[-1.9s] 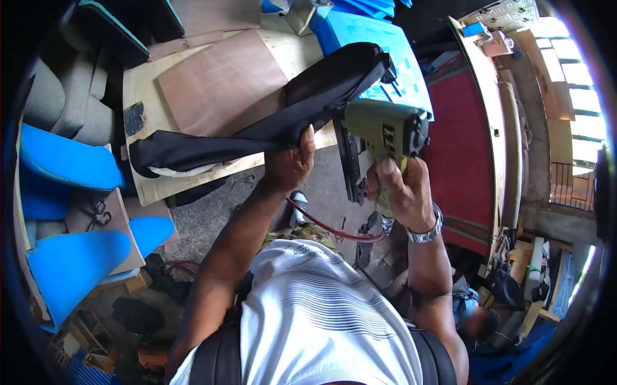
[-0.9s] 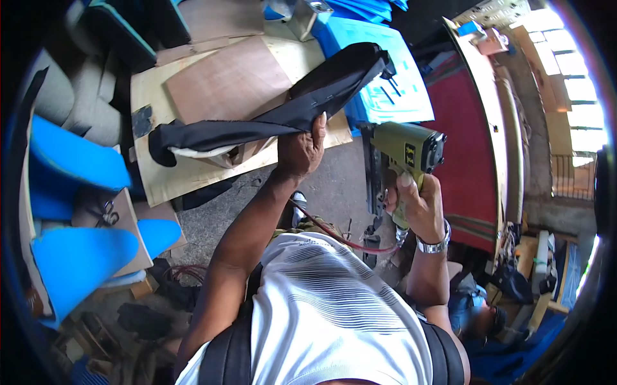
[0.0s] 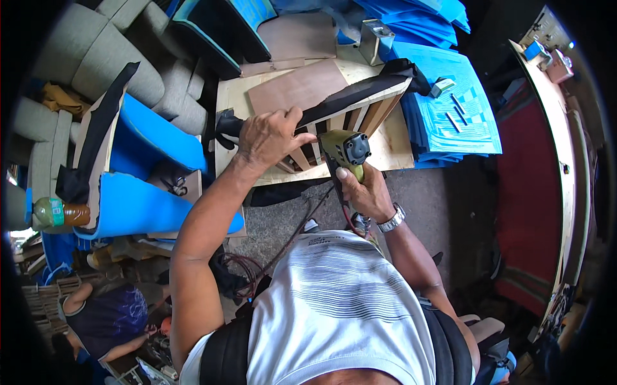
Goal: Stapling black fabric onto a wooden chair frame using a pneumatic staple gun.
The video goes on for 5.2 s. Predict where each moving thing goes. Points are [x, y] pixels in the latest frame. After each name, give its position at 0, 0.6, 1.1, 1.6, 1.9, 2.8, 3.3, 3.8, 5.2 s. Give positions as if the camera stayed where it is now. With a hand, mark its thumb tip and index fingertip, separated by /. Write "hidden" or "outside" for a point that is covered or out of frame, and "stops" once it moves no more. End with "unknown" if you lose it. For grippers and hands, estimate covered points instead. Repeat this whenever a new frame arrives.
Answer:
green pneumatic staple gun: [344, 154] [327, 155] [330, 126] [294, 119] [281, 121] [276, 129] [281, 133] [275, 131] [382, 143]
wooden chair frame with black fabric: [316, 111] [283, 107] [275, 111] [262, 117] [257, 119] [246, 133] [238, 122] [241, 119] [252, 120]
left hand: [313, 135]/[289, 121] [287, 137]/[277, 135] [276, 139]/[269, 141] [275, 144]/[268, 145] [273, 147]/[264, 148] [237, 123]/[238, 117] [235, 145]/[235, 136] [240, 152]/[240, 147] [235, 149]/[235, 147]
right hand: [337, 170]/[341, 174] [316, 170]/[320, 179] [324, 144]/[337, 168] [285, 133]/[308, 156] [271, 139]/[295, 159] [269, 139]/[293, 166] [273, 147]/[294, 169] [269, 145]/[284, 164] [382, 163]/[376, 165]

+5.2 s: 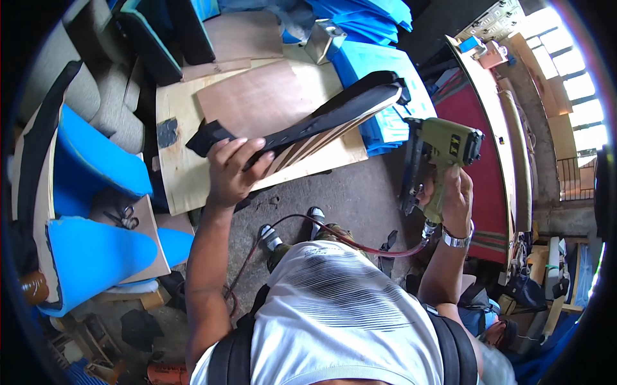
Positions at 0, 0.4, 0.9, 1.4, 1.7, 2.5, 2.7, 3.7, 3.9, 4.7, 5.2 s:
green pneumatic staple gun: [443, 152] [462, 134] [454, 116] [437, 97] [374, 71] [340, 94] [337, 93] [332, 73] [335, 33] [326, 71] [332, 127]
wooden chair frame with black fabric: [287, 125] [369, 97] [385, 111] [356, 183] [348, 163] [316, 129] [311, 125] [312, 167] [298, 168] [308, 212] [303, 190]
left hand: [261, 160]/[269, 157] [369, 121]/[339, 86] [399, 122]/[404, 115] [375, 209]/[376, 200] [368, 194]/[367, 209] [342, 187]/[327, 200] [341, 190]/[323, 186] [368, 198]/[349, 195] [362, 192]/[351, 192] [349, 229]/[340, 220] [355, 219]/[348, 203]
right hand: [454, 168]/[432, 167] [470, 142]/[458, 144] [458, 121]/[451, 129] [440, 105]/[431, 112] [378, 83]/[376, 84] [349, 104]/[346, 99] [348, 102]/[339, 99] [345, 71]/[334, 73] [347, 30]/[327, 33] [343, 78]/[332, 62] [346, 128]/[335, 131]

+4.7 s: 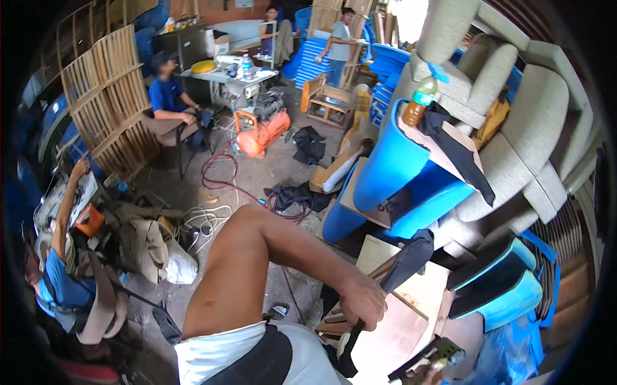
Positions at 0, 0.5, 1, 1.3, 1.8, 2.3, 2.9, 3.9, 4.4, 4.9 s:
green pneumatic staple gun: [432, 359] [396, 354] [387, 354] [387, 354] [387, 338] [391, 316] [384, 358] [393, 367] [415, 355] [435, 337]
wooden chair frame with black fabric: [384, 303] [386, 302] [384, 300] [383, 300] [381, 300] [391, 304] [367, 323] [370, 321] [366, 319] [363, 313]
left hand: [351, 323]/[359, 321] [343, 335]/[363, 332] [338, 340]/[357, 336] [338, 344]/[353, 337] [340, 344]/[352, 340] [354, 340]/[364, 325] [381, 342]/[369, 332] [392, 320]/[376, 322] [387, 319]/[376, 323] [373, 307]/[364, 312]
right hand: [423, 371]/[437, 363] [393, 361]/[390, 358] [381, 361]/[378, 360] [382, 360]/[378, 359] [373, 348]/[377, 345] [373, 334]/[396, 319] [372, 367]/[391, 360] [385, 373]/[396, 371] [405, 359]/[411, 359] [425, 353]/[429, 341]

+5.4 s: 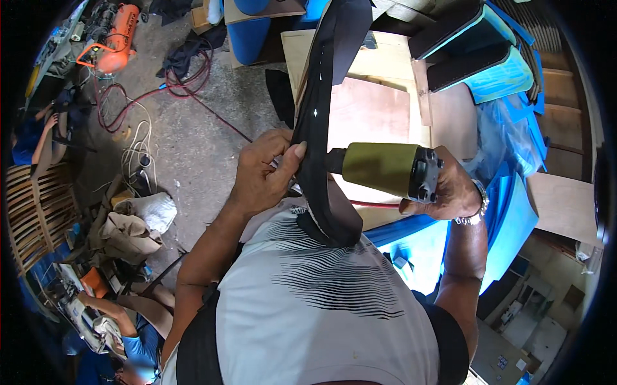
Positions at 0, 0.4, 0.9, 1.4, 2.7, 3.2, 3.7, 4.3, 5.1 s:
green pneumatic staple gun: [386, 169] [379, 169] [389, 167] [382, 213] [426, 225] [413, 227] [383, 219] [383, 216] [382, 207]
wooden chair frame with black fabric: [333, 125] [336, 124] [334, 125] [330, 124] [339, 134] [339, 134] [339, 134] [339, 134] [346, 109]
left hand: [301, 149]/[297, 156] [297, 148]/[296, 151] [302, 149]/[301, 149] [320, 146]/[310, 156] [342, 122]/[329, 128] [389, 165]/[383, 151] [366, 177]/[365, 154] [268, 242]/[261, 237] [400, 8]/outside
right hand: [399, 219]/[399, 190] [386, 216]/[398, 184] [399, 214]/[407, 182] [410, 243]/[401, 210] [437, 258]/[433, 233] [410, 229]/[416, 225] [374, 210]/[379, 209] [375, 214]/[375, 213] [367, 259]/[383, 232]

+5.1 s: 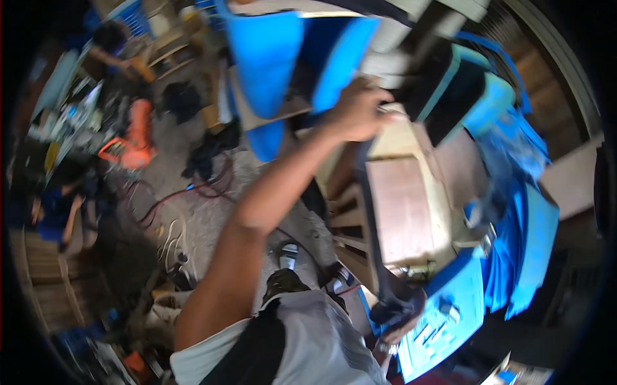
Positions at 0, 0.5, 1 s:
left hand: [393, 120]/[384, 101] [373, 111]/[371, 101] [354, 98]/[353, 97]
right hand: [412, 316]/[421, 292] [398, 313]/[417, 287] [421, 292]/[425, 274]

